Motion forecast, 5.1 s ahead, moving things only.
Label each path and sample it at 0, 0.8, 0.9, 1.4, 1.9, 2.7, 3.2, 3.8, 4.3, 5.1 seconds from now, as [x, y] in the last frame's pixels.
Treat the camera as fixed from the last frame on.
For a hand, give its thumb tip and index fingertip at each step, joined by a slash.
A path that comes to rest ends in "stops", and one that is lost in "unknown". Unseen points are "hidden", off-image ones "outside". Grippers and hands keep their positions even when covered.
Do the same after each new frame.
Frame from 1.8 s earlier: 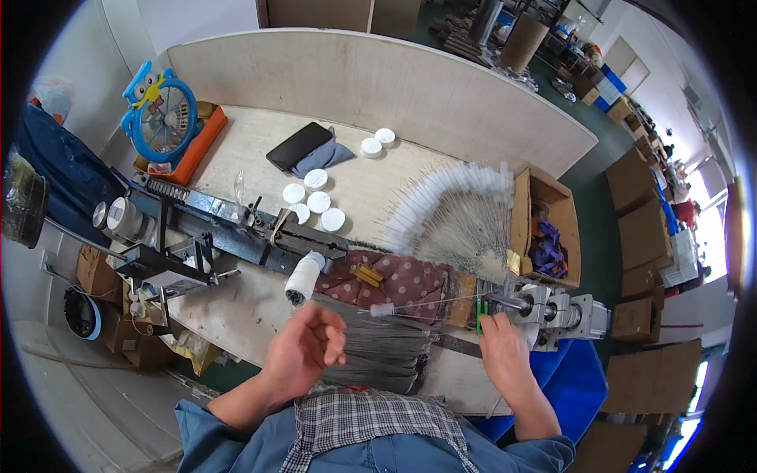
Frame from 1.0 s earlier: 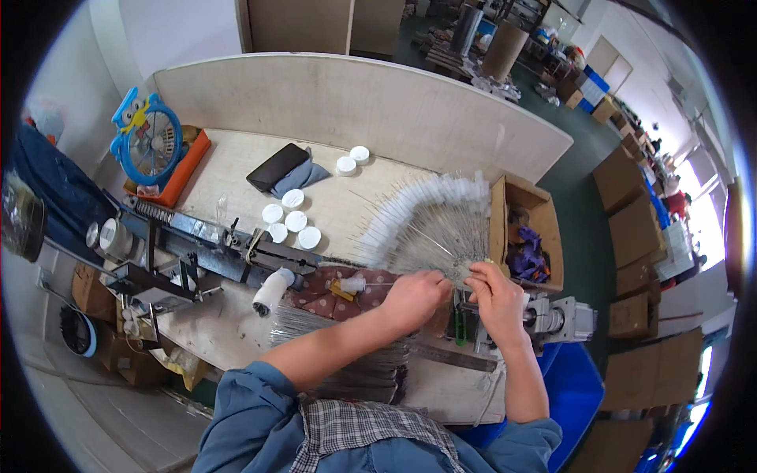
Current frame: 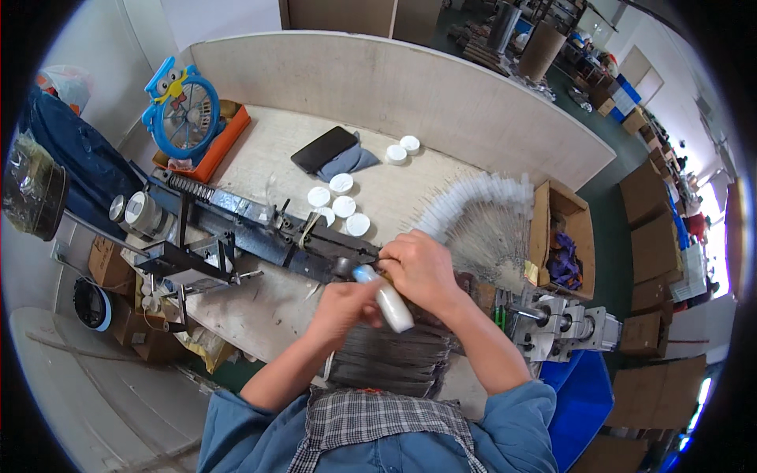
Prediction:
small brass bristle clamp: [395, 284] [395, 291] [395, 292] [403, 312] [456, 285] [405, 270] [408, 267] [403, 262] stops
white-wrapped machine lever handle: [389, 302] [362, 295] stops
left hand: [374, 279]/[381, 296] [330, 285]/[323, 272] [258, 278]/[268, 282] [262, 288]/[267, 289] [420, 283]/[426, 285] [381, 265]/[401, 278] [374, 264]/[392, 265] [393, 272]/[392, 265] [384, 268]/[392, 263] [393, 271]/[393, 265]
right hand: [385, 262]/[386, 260] [404, 295]/[403, 286] [402, 296]/[403, 286] [420, 310]/[419, 301] [460, 290]/[460, 278] [413, 266]/[413, 262] [399, 277]/[404, 254] [416, 282]/[415, 265] [401, 278]/[397, 257] [412, 282]/[413, 265]

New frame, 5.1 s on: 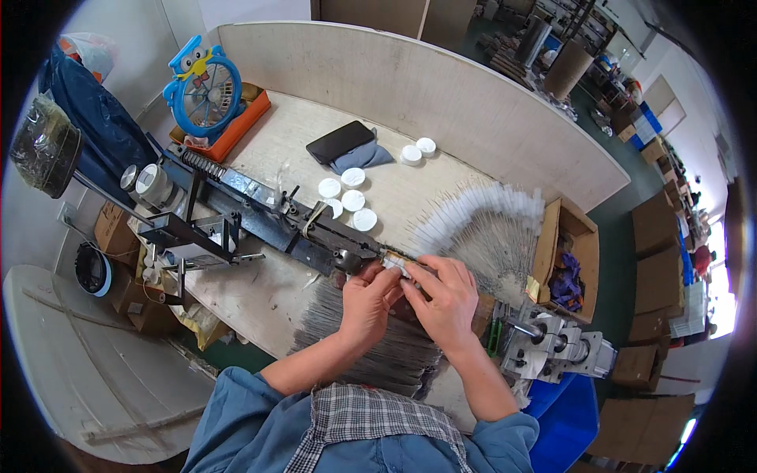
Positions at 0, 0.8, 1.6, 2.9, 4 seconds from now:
small brass bristle clamp: [397, 260] [390, 260] [402, 276] stops
wire brush with white bristles: hidden hidden [438, 284] [438, 284] [467, 306]
left hand: [391, 271]/[392, 265] [383, 269]/[389, 264] [349, 256]/[390, 265] [234, 288]/[243, 286] [488, 314]/[494, 303]
right hand: [409, 284]/[412, 267] [401, 282]/[403, 264] [423, 294]/[427, 283] [462, 359]/[463, 353] [535, 303]/[532, 293]

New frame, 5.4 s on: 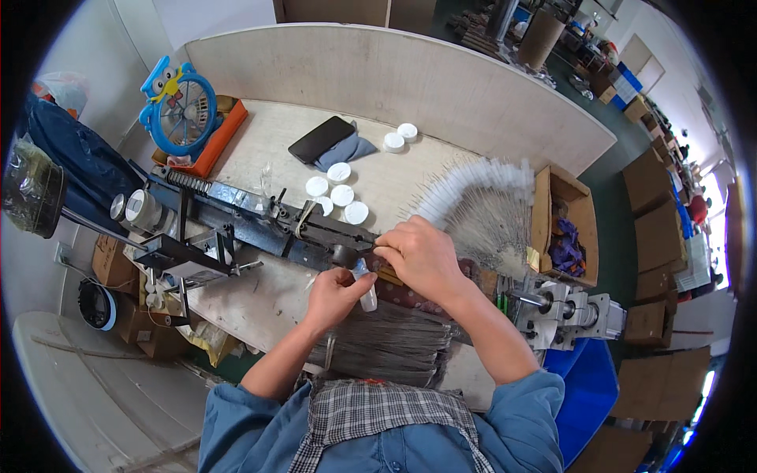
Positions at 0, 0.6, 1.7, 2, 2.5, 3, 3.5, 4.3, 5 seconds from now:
small brass bristle clamp: [389, 278] [393, 284] [434, 262] [450, 279] [402, 246] [401, 251] [393, 248] stops
left hand: [372, 277]/[358, 286] [313, 274]/[307, 268] [410, 268]/[418, 270] [422, 265]/[428, 267] [386, 257]/[394, 260] [360, 248]/[390, 251] [379, 259]/[388, 261] [386, 257]/[391, 258] [376, 258]/[387, 255]
right hand: [386, 251]/[387, 246] [395, 289]/[394, 278] [448, 269]/[448, 257] [462, 283]/[459, 273] [405, 250]/[407, 241] [398, 263]/[401, 245] [403, 270]/[400, 251] [408, 270]/[410, 250] [400, 268]/[396, 248]

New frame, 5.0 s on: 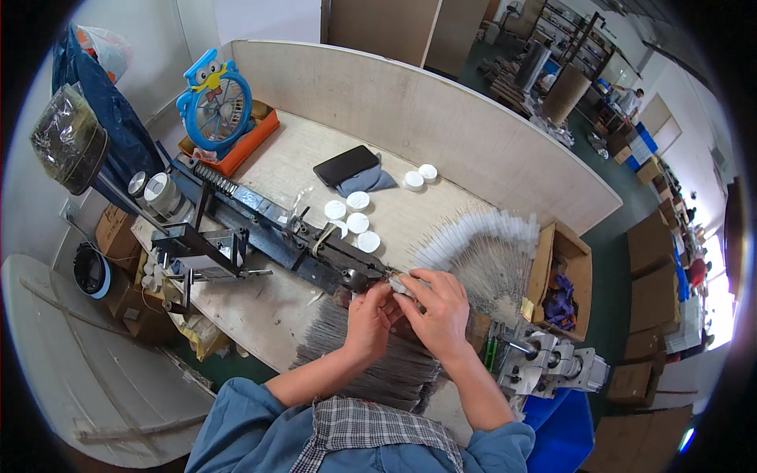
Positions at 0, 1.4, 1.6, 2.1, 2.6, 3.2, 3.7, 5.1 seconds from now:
small brass bristle clamp: [400, 278] [400, 280] [400, 278] [400, 279] [406, 297] stops
wire brush with white bristles: hidden hidden hidden hidden [434, 302] [434, 302] [434, 302] [461, 287]
left hand: [382, 286]/[393, 285] [395, 292]/[398, 281] [397, 290]/[398, 279] [388, 287]/[395, 283] [356, 275]/[393, 285] [183, 286]/[190, 282] [222, 302]/[229, 299] [469, 317]/[478, 306]
right hand: [403, 298]/[404, 280] [411, 303]/[413, 287] [414, 302]/[416, 287] [408, 301]/[415, 284] [428, 312]/[433, 304] [422, 383]/[431, 374] [441, 386]/[444, 382] [486, 328]/[489, 326]

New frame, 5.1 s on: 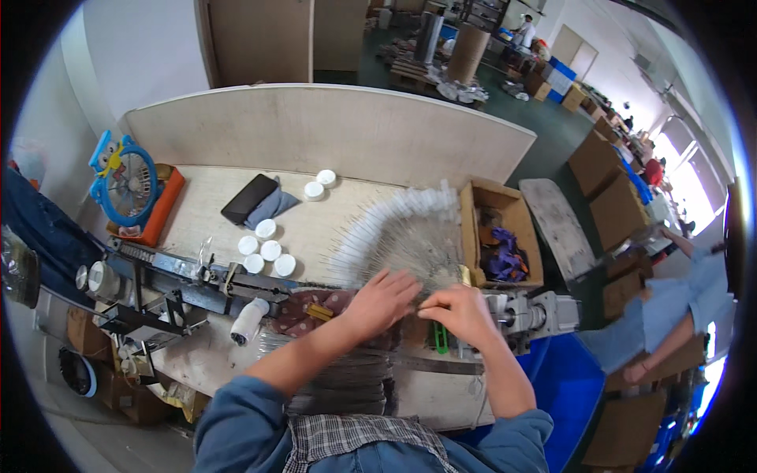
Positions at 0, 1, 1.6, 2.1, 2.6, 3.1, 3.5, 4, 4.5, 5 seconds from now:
small brass bristle clamp: [319, 312] [319, 312] [322, 327] [319, 337] [361, 302] [315, 287] [318, 300] [315, 300] [310, 292] [305, 293]
white-wrapped machine lever handle: [248, 320] [305, 330] [293, 331] stops
wire brush with white bristles: [419, 309] [302, 288] hidden hidden hidden hidden hidden hidden hidden hidden
left hand: [405, 304]/[411, 290] [310, 323]/[301, 331] [237, 324]/[239, 323] [202, 333]/[207, 334] [347, 309]/[354, 308] [308, 305]/[316, 305] [306, 303]/[321, 310] [294, 300]/[313, 296] [313, 302]/[316, 300] [312, 304]/[315, 300]
right hand: [422, 311]/[426, 306] [309, 296]/[311, 291] [330, 330]/[333, 323] [335, 338]/[336, 326] [374, 306]/[371, 295] [331, 293]/[334, 285] [329, 293]/[331, 288] [316, 305]/[315, 285] [336, 309]/[329, 295] [333, 312]/[326, 296]

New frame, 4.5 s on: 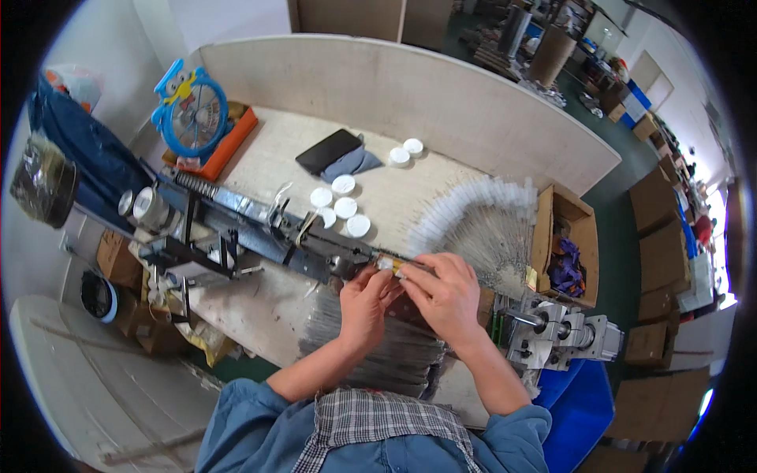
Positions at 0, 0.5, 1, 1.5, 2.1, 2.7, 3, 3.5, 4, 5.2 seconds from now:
left hand: [385, 273]/[388, 271] [383, 274]/[387, 271] [374, 270]/[386, 267] [381, 272]/[388, 265] [388, 273]/[390, 266] [369, 268]/[386, 266] [347, 265]/[389, 270] [243, 294]/[249, 286] [195, 304]/[205, 303] [490, 305]/[494, 298]
right hand: [409, 284]/[406, 268] [405, 287]/[403, 269] [392, 282]/[389, 261] [402, 283]/[403, 265] [404, 284]/[406, 265] [418, 287]/[422, 269] [424, 298]/[427, 287] [434, 348]/[438, 341] [446, 349]/[452, 346] [545, 295]/[542, 279]

